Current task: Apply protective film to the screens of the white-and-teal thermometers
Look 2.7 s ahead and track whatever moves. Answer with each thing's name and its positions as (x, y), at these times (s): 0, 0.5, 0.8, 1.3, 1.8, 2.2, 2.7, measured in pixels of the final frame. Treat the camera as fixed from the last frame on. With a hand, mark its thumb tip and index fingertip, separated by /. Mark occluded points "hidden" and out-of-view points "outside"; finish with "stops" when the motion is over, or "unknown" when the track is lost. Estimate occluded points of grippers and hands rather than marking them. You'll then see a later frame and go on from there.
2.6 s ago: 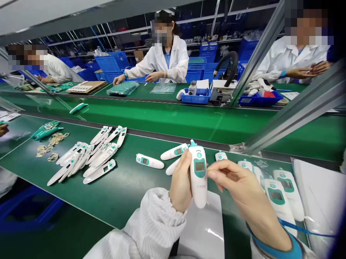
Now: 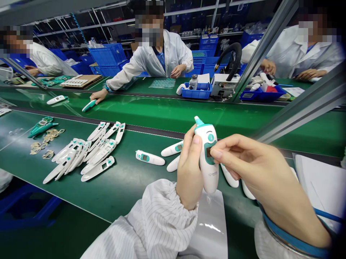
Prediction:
left hand: (196, 134)/(202, 124) (196, 135)/(202, 125) (197, 136)/(204, 128) (196, 136)/(203, 127) (210, 150)/(208, 130) (206, 150)/(205, 129) (208, 152)/(205, 128)
right hand: (210, 149)/(213, 156) (211, 150)/(215, 158) (212, 150)/(215, 159) (213, 151)/(216, 159) (214, 152)/(217, 160) (230, 139)/(223, 156) (222, 142)/(226, 136)

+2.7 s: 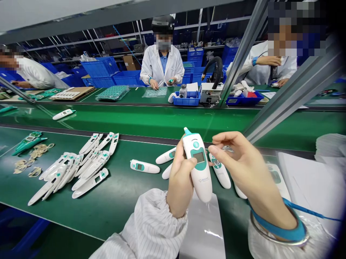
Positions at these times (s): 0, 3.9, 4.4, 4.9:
white-and-teal thermometer: (198, 165) outside stops
white-and-teal thermometer: (277, 180) (277, 180) (297, 174) (259, 182)
left hand: (196, 156)/(192, 135) (223, 229)/(232, 210) (231, 208)/(235, 190) (271, 189)/(246, 151)
right hand: (207, 147)/(210, 141) (296, 185)/(290, 178) (309, 176)/(299, 168) (274, 194)/(262, 173)

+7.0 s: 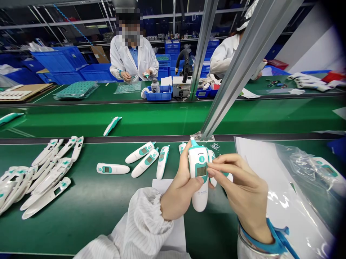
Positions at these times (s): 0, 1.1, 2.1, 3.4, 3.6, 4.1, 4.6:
white-and-teal thermometer: (199, 176) (193, 173) (189, 171) (190, 172) (191, 173) (192, 173) (192, 177)
left hand: (206, 176)/(190, 141) (197, 174)/(185, 141) (194, 181)/(182, 140) (192, 165)/(180, 140) (192, 165)/(180, 140) (193, 166)/(181, 140) (189, 167)/(191, 145)
right hand: (211, 170)/(210, 166) (203, 172)/(205, 170) (193, 163)/(198, 156) (197, 160)/(203, 153) (197, 159)/(203, 153) (197, 159)/(202, 154) (193, 158)/(193, 147)

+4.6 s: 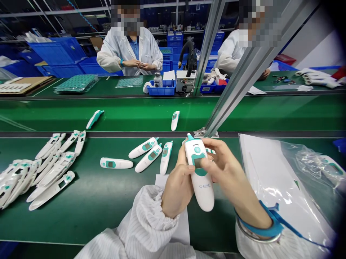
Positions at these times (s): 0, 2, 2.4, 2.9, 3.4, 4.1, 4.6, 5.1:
white-and-teal thermometer: (175, 120) (169, 119) (136, 184) (145, 173) (142, 175) (141, 170) (149, 170) (145, 170)
glossy white film backing sheet: (177, 217) (177, 217) (155, 218) (150, 213) (150, 210) (150, 206) (153, 204) (153, 203)
left hand: (196, 163)/(197, 141) (175, 110)/(175, 120) (150, 182)/(146, 177) (161, 182)/(153, 178) (157, 181)/(149, 179) (154, 175)/(147, 174) (161, 180)/(157, 173) (159, 176)/(156, 166)
right hand: (200, 154)/(200, 143) (222, 206)/(216, 193) (172, 188)/(176, 174) (175, 189)/(172, 177) (164, 187)/(166, 180) (168, 179)/(175, 166) (165, 185)/(165, 177) (162, 172)/(164, 167)

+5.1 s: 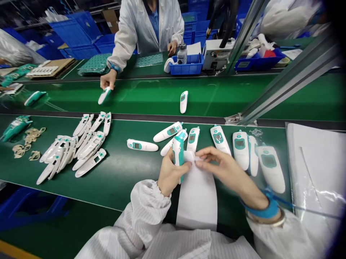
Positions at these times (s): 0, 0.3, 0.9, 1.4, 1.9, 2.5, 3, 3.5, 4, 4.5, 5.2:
white-and-teal thermometer: (178, 155) (177, 156) (171, 162) (173, 159) (175, 155) (175, 154) (168, 146) (184, 141) (188, 140) (184, 141) (190, 139)
white-and-teal thermometer: (184, 101) (188, 101) (208, 140) (204, 157) stops
small clear protective film: hidden hidden hidden hidden hidden (189, 167) (191, 173) (193, 160) (192, 146) (193, 144) (190, 140)
left hand: (193, 162)/(187, 152) (189, 162)/(185, 152) (184, 164)/(180, 152) (186, 163)/(180, 156) (187, 162)/(178, 158) (187, 161)/(179, 156) (181, 151)/(171, 150) (200, 144)/(183, 131) (197, 143)/(182, 122) (192, 139)/(179, 121) (200, 154)/(179, 120)
right hand: (196, 158)/(197, 153) (190, 101)/(193, 100) (209, 145)/(209, 141) (192, 172)/(192, 167) (188, 166)/(191, 168) (192, 169)/(191, 169) (191, 168)/(194, 170) (194, 158)/(201, 152) (195, 145)/(201, 139) (199, 144)/(206, 137) (193, 137)/(201, 131)

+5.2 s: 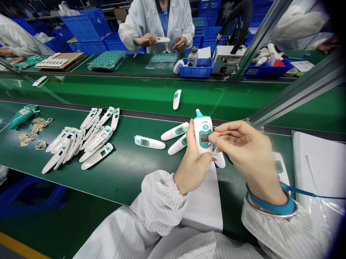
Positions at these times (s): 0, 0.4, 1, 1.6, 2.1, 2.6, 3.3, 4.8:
white-and-teal thermometer: (204, 138) (204, 136) (204, 134) (204, 141) (206, 146) (187, 136) (208, 152) hidden
white-and-teal thermometer: (177, 99) (177, 99) (177, 99) (177, 99) (177, 99) (209, 142) (245, 189) (271, 193)
right hand: (210, 136)/(217, 131) (211, 136)/(218, 131) (213, 137)/(220, 132) (217, 137)/(222, 132) (205, 133)/(203, 127) unknown

